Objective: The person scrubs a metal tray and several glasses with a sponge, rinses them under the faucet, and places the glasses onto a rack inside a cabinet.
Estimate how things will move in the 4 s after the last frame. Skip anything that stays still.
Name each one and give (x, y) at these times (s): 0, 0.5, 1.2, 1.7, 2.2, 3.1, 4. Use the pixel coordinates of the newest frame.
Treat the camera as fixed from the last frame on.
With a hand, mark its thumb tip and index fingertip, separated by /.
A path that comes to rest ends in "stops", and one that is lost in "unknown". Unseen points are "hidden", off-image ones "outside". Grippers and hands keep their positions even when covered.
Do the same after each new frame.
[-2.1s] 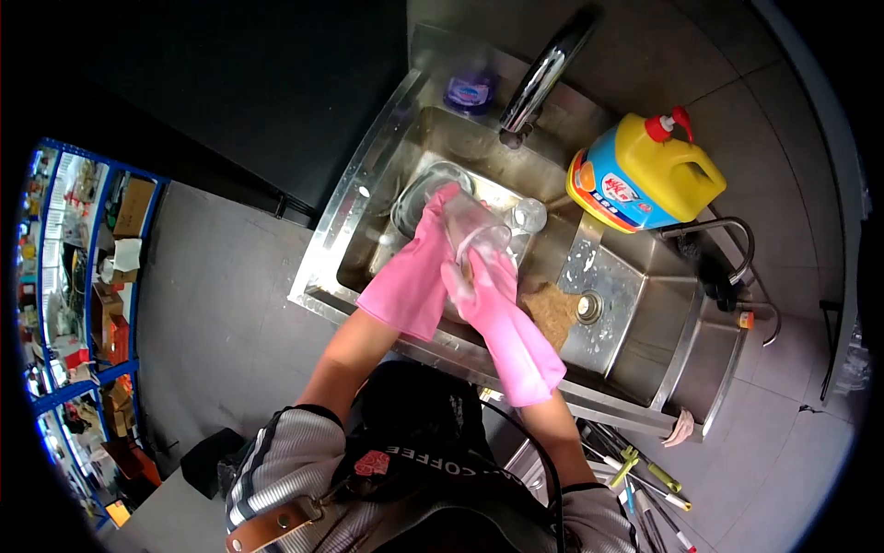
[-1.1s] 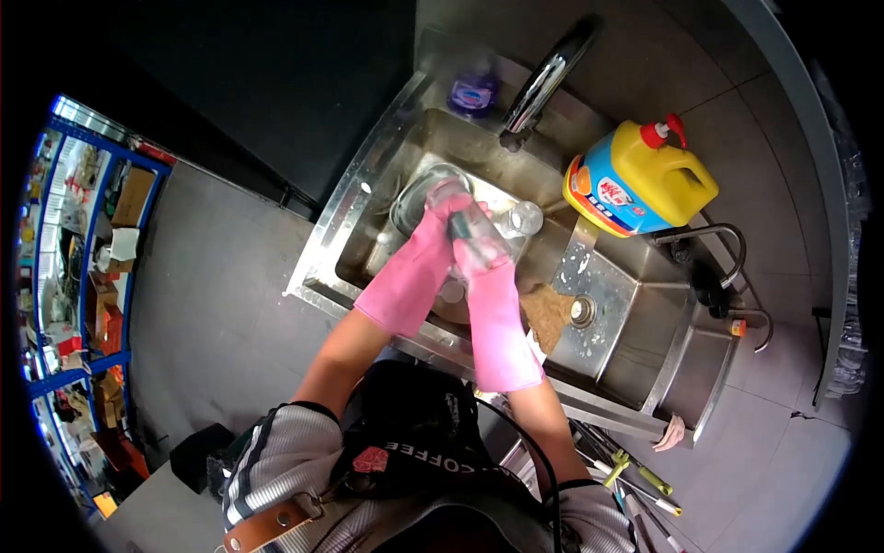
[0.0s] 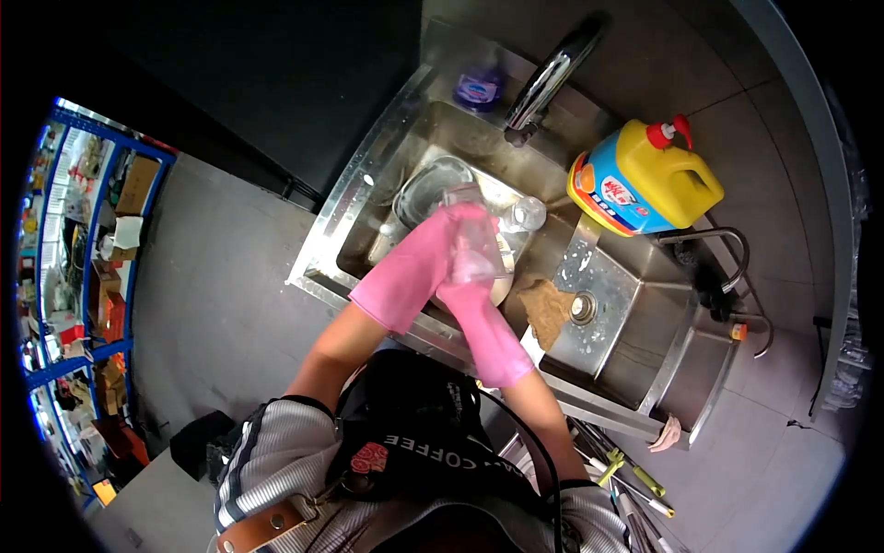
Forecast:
green and yellow sponge: hidden hidden hidden (442, 240) (466, 232) hidden (474, 219)
left hand: (476, 215)/(476, 200) (480, 207)/(487, 206) (468, 185)/(483, 188) (448, 199)/(460, 196) (454, 202)/(458, 190) (454, 192)/(466, 184) (476, 191)/(488, 189)
right hand: (465, 232)/(467, 217) (458, 243)/(452, 224) (465, 243)/(462, 212) (452, 277)/(440, 235) (490, 238)/(487, 232) (441, 268)/(446, 243) (460, 243)/(473, 203)

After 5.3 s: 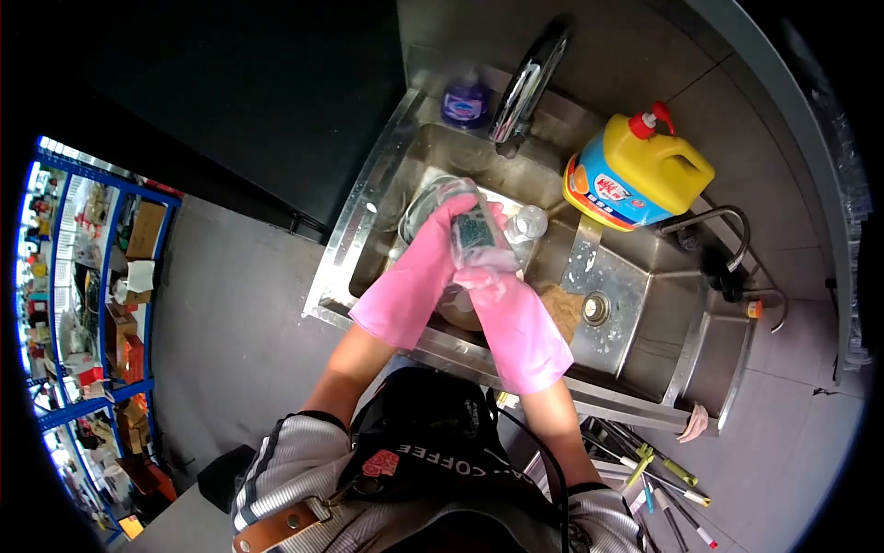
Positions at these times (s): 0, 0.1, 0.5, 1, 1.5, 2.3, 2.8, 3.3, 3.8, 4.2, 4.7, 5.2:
clear drinking glass: (477, 235) (475, 229) (473, 247) (448, 229) (452, 245) (465, 255) (466, 243) (446, 232) (489, 233) (466, 245) (489, 242) (488, 245)
green and yellow sponge: (472, 228) (467, 228) (479, 238) (497, 256) (453, 266) (460, 247) (463, 236) (527, 256) (510, 217) (458, 212) (530, 212) (550, 218)
left hand: (469, 199)/(492, 205) (472, 199)/(491, 202) (477, 209)/(483, 214) (415, 187)/(451, 193) (418, 198)/(457, 209) (462, 216)/(462, 218) (451, 205)/(478, 210) (417, 186)/(448, 194) (488, 255)/(477, 206) (455, 251)/(468, 219) (476, 246)/(491, 219) (473, 237)/(482, 212)
right hand: (468, 240)/(463, 220) (466, 242)/(461, 221) (459, 245)/(457, 226) (485, 268)/(500, 245) (450, 294)/(464, 242) (437, 271)/(432, 247) (461, 258)/(464, 219) (549, 270)/(532, 238) (501, 238)/(506, 209) (459, 231)/(469, 205) (521, 208)/(528, 190) (546, 212)/(535, 202)

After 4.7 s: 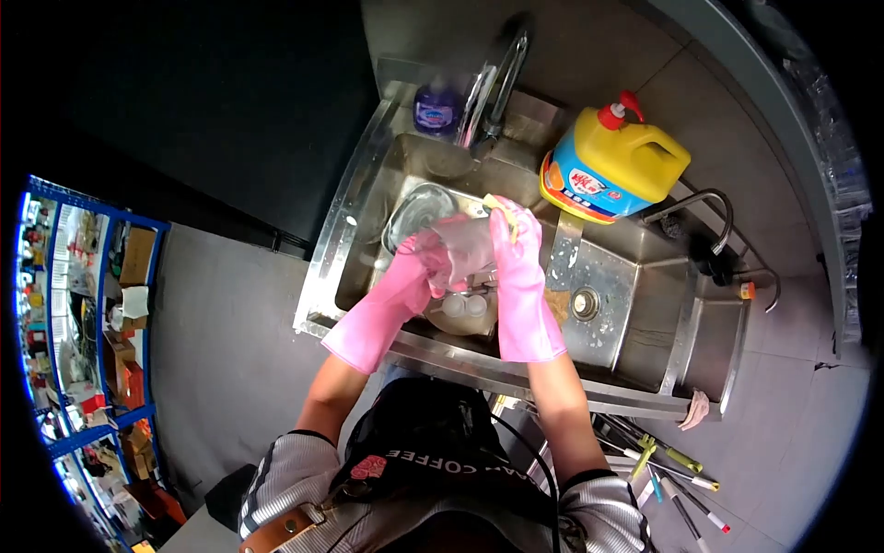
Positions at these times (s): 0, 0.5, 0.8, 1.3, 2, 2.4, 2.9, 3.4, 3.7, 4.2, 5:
clear drinking glass: (463, 246) (465, 249) (462, 248) (449, 259) (463, 262) (452, 268) (452, 275) (424, 277) (412, 282) (385, 282) (376, 270)
green and yellow sponge: (503, 213) (522, 217) (454, 222) (474, 229) (501, 222) (460, 255) (572, 255) (563, 253) stops
left hand: (450, 251)/(464, 224) (450, 242)/(457, 217) (450, 250)/(457, 223) (479, 251)/(486, 225) (461, 254)/(475, 241) (477, 254)/(485, 255) (495, 266)/(491, 270) (410, 292)/(415, 272) (392, 291)/(399, 276) (359, 289)/(370, 271) (351, 277)/(362, 259)
right hand: (494, 209)/(500, 191) (517, 212)/(506, 203) (457, 235)/(461, 220) (473, 240)/(478, 220) (488, 232)/(494, 226) (463, 265)/(473, 244) (578, 243)/(579, 244) (599, 249)/(604, 245) (525, 182)/(523, 182) (478, 141)/(489, 145) (498, 166)/(488, 169)

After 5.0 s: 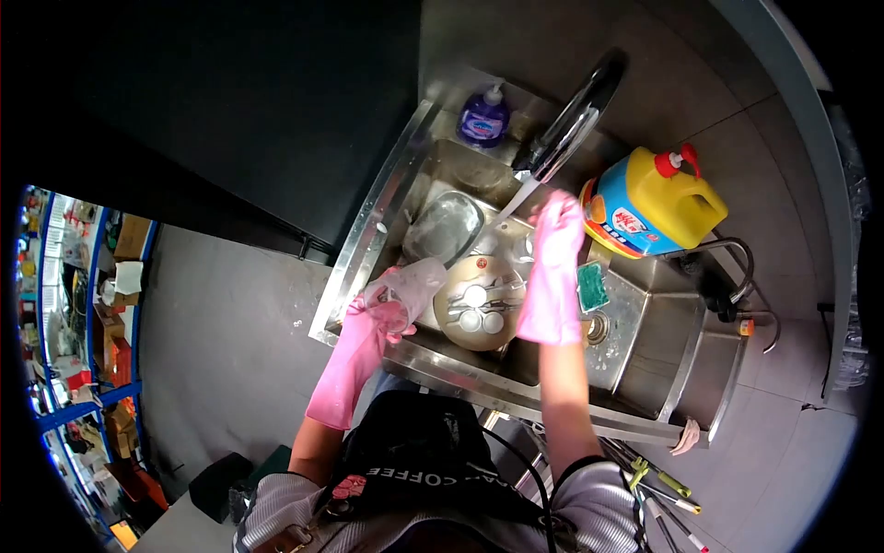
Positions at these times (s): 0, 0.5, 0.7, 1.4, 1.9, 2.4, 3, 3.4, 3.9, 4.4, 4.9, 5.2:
clear drinking glass: (410, 288) (425, 266) (427, 267) (509, 239) (513, 249) (526, 259) (471, 241) (468, 241) (470, 235) (468, 237) (469, 236) (500, 232)
left hand: (383, 293)/(395, 274) (419, 280)/(421, 248) (422, 276)/(427, 245) (503, 242)/(491, 235) (520, 226)/(513, 229) (500, 223)/(510, 219) (470, 229)/(485, 219) (436, 228)/(456, 233) (434, 221)/(454, 229) (437, 224)/(453, 228) (460, 230)/(446, 218) (506, 232)/(503, 212)
right hand: (549, 195)/(538, 196) (478, 204)/(472, 204) (479, 207)/(473, 205) (506, 241)/(508, 230) (508, 260)/(505, 252) (527, 278)/(525, 266) (543, 169)/(546, 158) (535, 171)/(525, 164) (535, 167)/(528, 168) (529, 173)/(534, 163) (494, 218)/(481, 215) (530, 218)/(506, 208)

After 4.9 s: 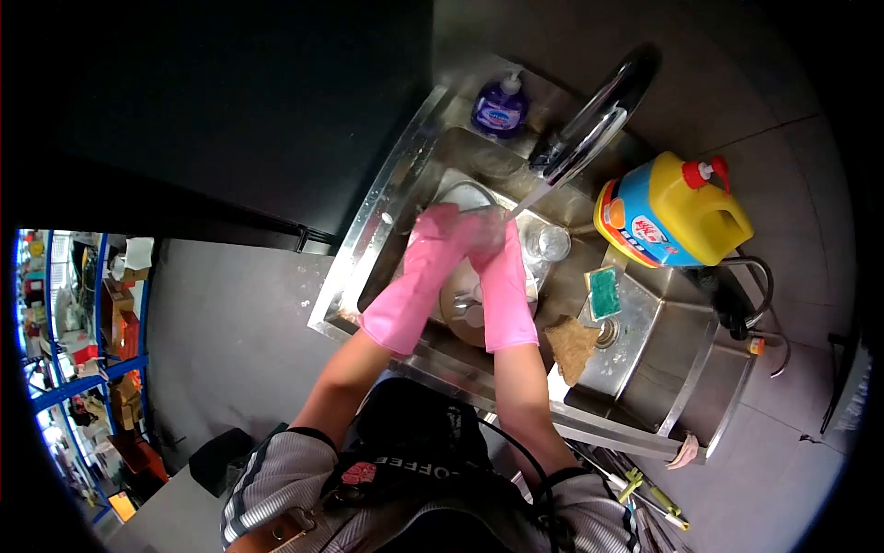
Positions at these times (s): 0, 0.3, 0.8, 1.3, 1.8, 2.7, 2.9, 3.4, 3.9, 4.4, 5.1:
clear drinking glass: (478, 232) (511, 231) (493, 218) (486, 208) (531, 236) (468, 186) (453, 193) (550, 210) (526, 219) (538, 232) (473, 224)
left hand: (469, 226)/(455, 211) (516, 233)/(514, 210) (507, 253)/(513, 227) (456, 225)/(472, 205) (536, 226)/(533, 221) (469, 201)/(468, 172) (457, 185)/(474, 182) (549, 197)/(553, 196) (511, 194)/(513, 196) (544, 218)/(545, 221) (462, 196)/(482, 204)
right hand: (506, 214)/(492, 210) (544, 217)/(520, 204) (507, 205)/(509, 203) (471, 201)/(505, 175) (502, 237)/(549, 209) (494, 175)/(497, 162) (482, 178)/(498, 156) (554, 202)/(537, 192) (553, 207)/(525, 192) (558, 224)/(536, 199) (452, 243)/(466, 201)

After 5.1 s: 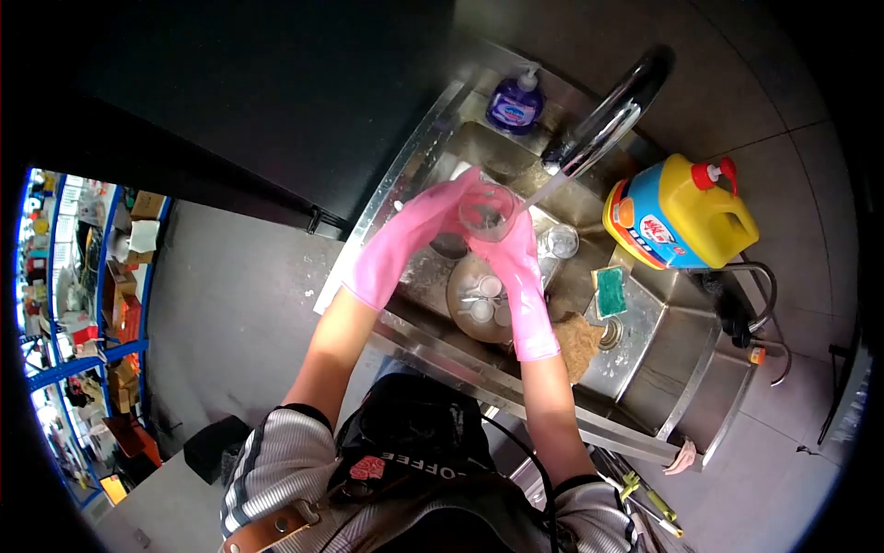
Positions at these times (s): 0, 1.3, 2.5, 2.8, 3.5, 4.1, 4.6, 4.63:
clear drinking glass: (488, 213) (542, 240) (507, 212) (497, 227) (473, 203) (535, 232) (507, 219) (511, 208)
left hand: (478, 184)/(496, 194) (489, 166)/(520, 170) (465, 190)/(485, 201) (475, 201)/(499, 213) (464, 195)/(450, 172) (552, 201)/(548, 211) (510, 246)/(515, 229) (502, 249)/(509, 229)
right hand: (466, 231)/(480, 191) (547, 258)/(540, 251) (523, 220)/(517, 212) (509, 232)/(499, 229) (521, 203)/(493, 189) (548, 219)/(528, 205) (541, 204)/(532, 195) (532, 201)/(526, 192)

